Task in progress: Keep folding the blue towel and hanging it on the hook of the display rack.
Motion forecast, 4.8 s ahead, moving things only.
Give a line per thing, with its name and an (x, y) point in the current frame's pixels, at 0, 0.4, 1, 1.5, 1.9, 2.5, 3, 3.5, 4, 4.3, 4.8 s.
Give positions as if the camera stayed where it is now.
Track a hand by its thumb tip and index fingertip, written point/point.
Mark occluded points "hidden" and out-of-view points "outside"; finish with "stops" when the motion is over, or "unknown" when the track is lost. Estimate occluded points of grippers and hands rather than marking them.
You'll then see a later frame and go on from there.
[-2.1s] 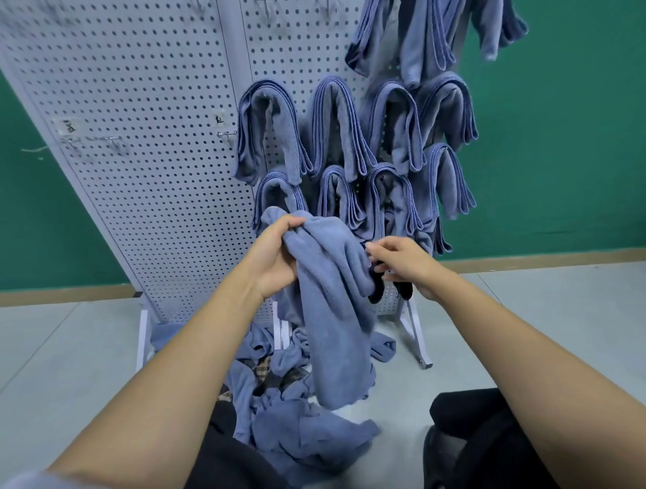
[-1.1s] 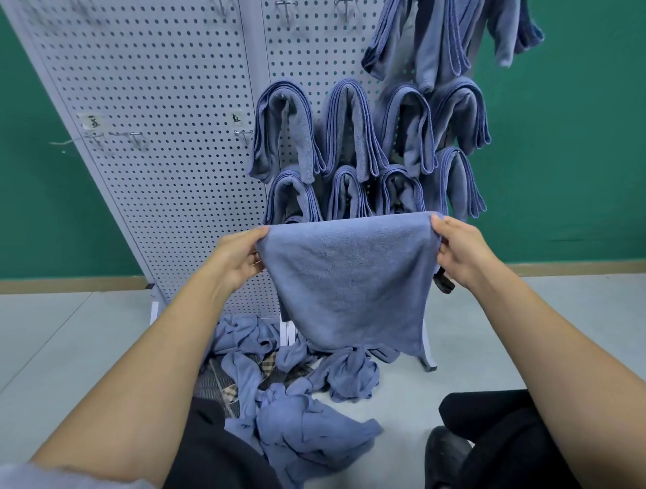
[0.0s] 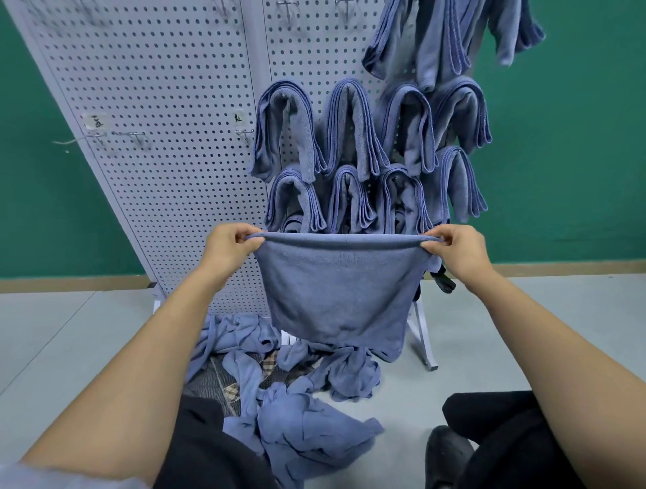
blue towel: (343, 290) (342, 284) (342, 301) (333, 282) (357, 282) (371, 302) (381, 183) (369, 231) (328, 211) (328, 183) (343, 172)
left hand: (259, 239)/(266, 237) (264, 223)/(262, 230) (337, 226)/(341, 228) (327, 223)/(340, 216) (322, 223)/(330, 220) (346, 233)/(351, 229) (344, 251)/(347, 280) (274, 219)/(282, 224) (232, 197)/(243, 195) (215, 181)/(223, 169) (255, 186)/(241, 173)
right hand: (425, 244)/(423, 240) (416, 220)/(424, 233) (344, 236)/(342, 233) (367, 254)/(381, 220) (379, 231)/(383, 225) (366, 239)/(372, 241) (406, 67)/(411, 81) (456, 189)/(448, 202) (427, 194)/(421, 193) (443, 178)/(435, 170) (432, 148)/(447, 137)

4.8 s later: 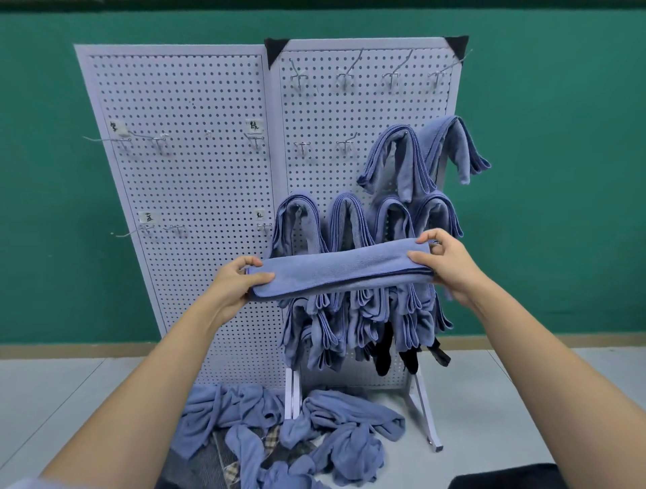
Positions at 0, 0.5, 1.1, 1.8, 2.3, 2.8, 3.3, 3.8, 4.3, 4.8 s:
blue towel: (341, 270) (372, 261) (373, 243) (367, 192) (358, 109) (351, 142) (349, 153) stops
left hand: (274, 278)/(264, 268) (321, 278)/(323, 276) (333, 249)/(333, 235) (348, 197)/(352, 184) (341, 105)/(346, 92) (341, 146)/(341, 131) (335, 173)/(328, 159) (327, 322)/(325, 313) (316, 444)/(320, 441) (329, 433)/(328, 435)
right hand: (408, 252)/(418, 246) (380, 203)/(381, 197) (419, 236)/(420, 234) (387, 191)/(385, 182) (377, 109)/(376, 101) (361, 153)/(366, 140) (363, 177)/(373, 165) (355, 325)/(355, 318) (360, 438)/(354, 436) (367, 429)/(369, 425)

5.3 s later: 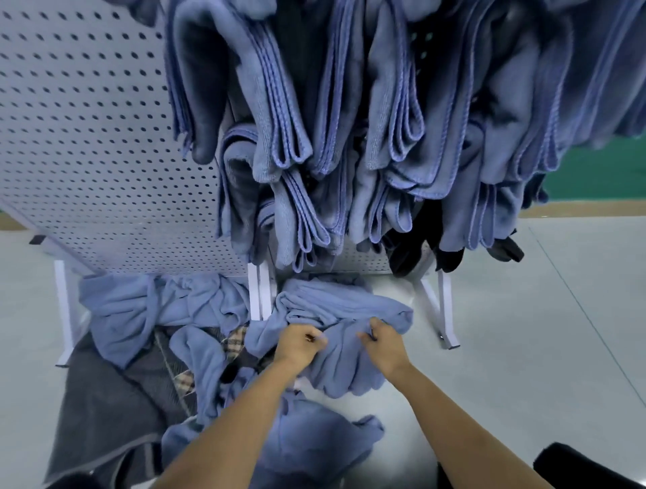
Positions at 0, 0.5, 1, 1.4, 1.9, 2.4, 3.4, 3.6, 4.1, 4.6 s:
blue towel with YOGA print: (343, 358) (373, 362) (392, 450) outside (323, 296) (367, 356) (354, 337) (347, 328) (345, 333) (333, 307)
left hand: (321, 342)/(323, 349) (321, 283)/(314, 254) (370, 280)/(359, 282) (433, 381)/(398, 347) unknown
right hand: (365, 333)/(373, 338) (424, 231)/(426, 244) (468, 325)/(509, 317) (412, 196)/(392, 166) (491, 212)/(442, 277) (556, 125)/(535, 130) (606, 186)/(601, 164) (601, 186)/(598, 153) (579, 229)/(569, 178) outside

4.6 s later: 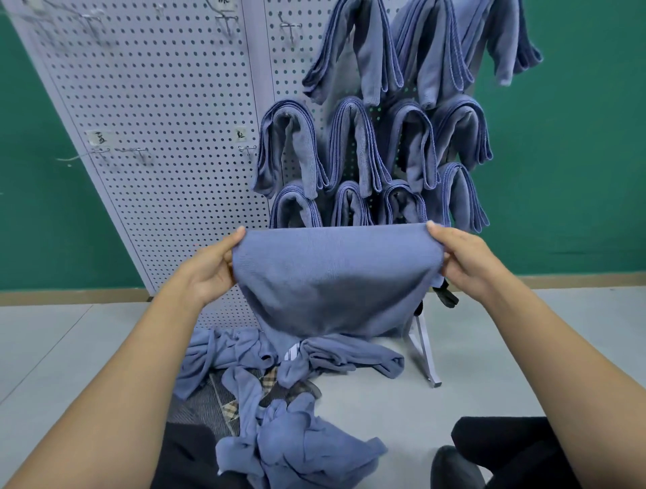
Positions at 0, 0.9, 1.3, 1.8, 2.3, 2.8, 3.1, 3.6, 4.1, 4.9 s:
blue towel with YOGA print: (338, 282) (335, 319) (349, 293) (356, 298) (355, 333) (393, 231) (415, 212) (349, 230) (334, 167) (336, 172)
left hand: (246, 232)/(255, 239) (335, 248)/(336, 248) (318, 236)/(332, 235) (320, 246)/(331, 239) (330, 254)/(342, 248) (348, 279)/(360, 301) (335, 250)/(344, 255) (256, 208)/(271, 211) (219, 166)/(229, 150) (248, 182)/(238, 166)
right hand: (423, 224)/(423, 234) (351, 264)/(346, 245) (363, 272)/(364, 257) (382, 255)/(387, 236) (357, 270)/(365, 274) (399, 146)/(404, 163) (478, 129)/(476, 144) (435, 214)/(425, 220) (456, 165)/(434, 152) (429, 152)/(437, 138)

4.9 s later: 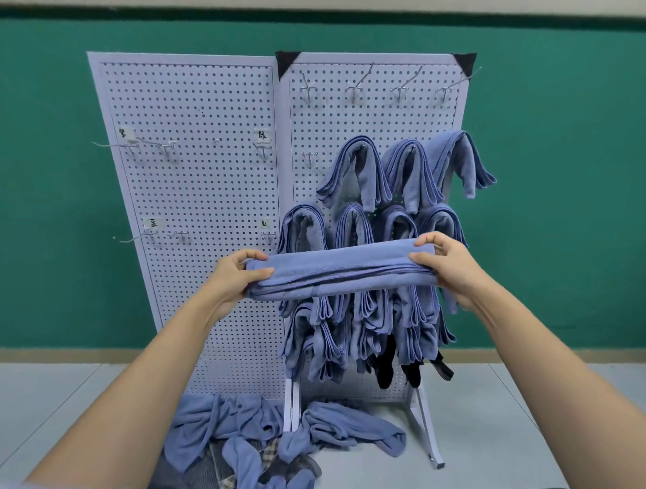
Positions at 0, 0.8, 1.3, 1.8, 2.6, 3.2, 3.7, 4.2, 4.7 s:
blue towel with YOGA print: (341, 270) (354, 253) (328, 257) (320, 220) (302, 142) (304, 167) stops
left hand: (274, 272)/(268, 261) (347, 290)/(335, 259) (312, 246)/(316, 235) (299, 233)/(305, 218) (283, 145)/(290, 132) (289, 182)/(289, 166) (292, 215)/(287, 203) (324, 392)/(326, 384) (321, 447)/(328, 441)
right hand: (409, 256)/(414, 247) (379, 222)/(378, 216) (360, 250)/(359, 237) (340, 217)/(334, 205) (320, 145)/(319, 133) (321, 185)/(329, 182) (329, 214)/(337, 199) (369, 385)/(371, 378) (359, 448)/(359, 442)

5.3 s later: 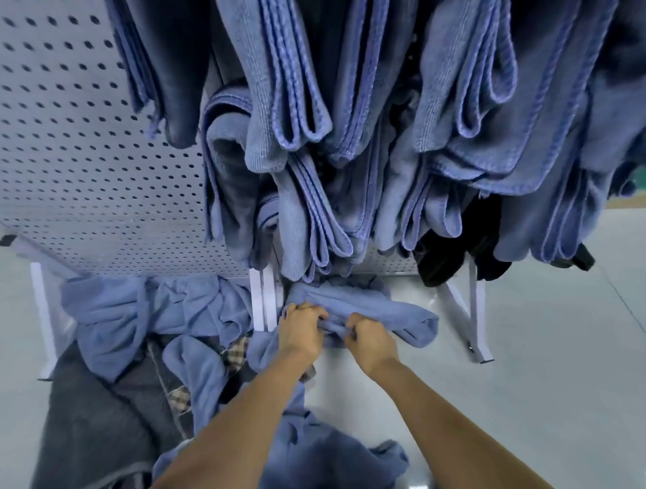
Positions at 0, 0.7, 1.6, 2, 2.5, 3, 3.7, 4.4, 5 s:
blue towel: (348, 311) outside hidden hidden outside (410, 477) outside outside hidden
left hand: (314, 322)/(324, 314) (364, 266)/(374, 315) unknown
right hand: (348, 330)/(350, 333) (490, 380)/(611, 434) unknown

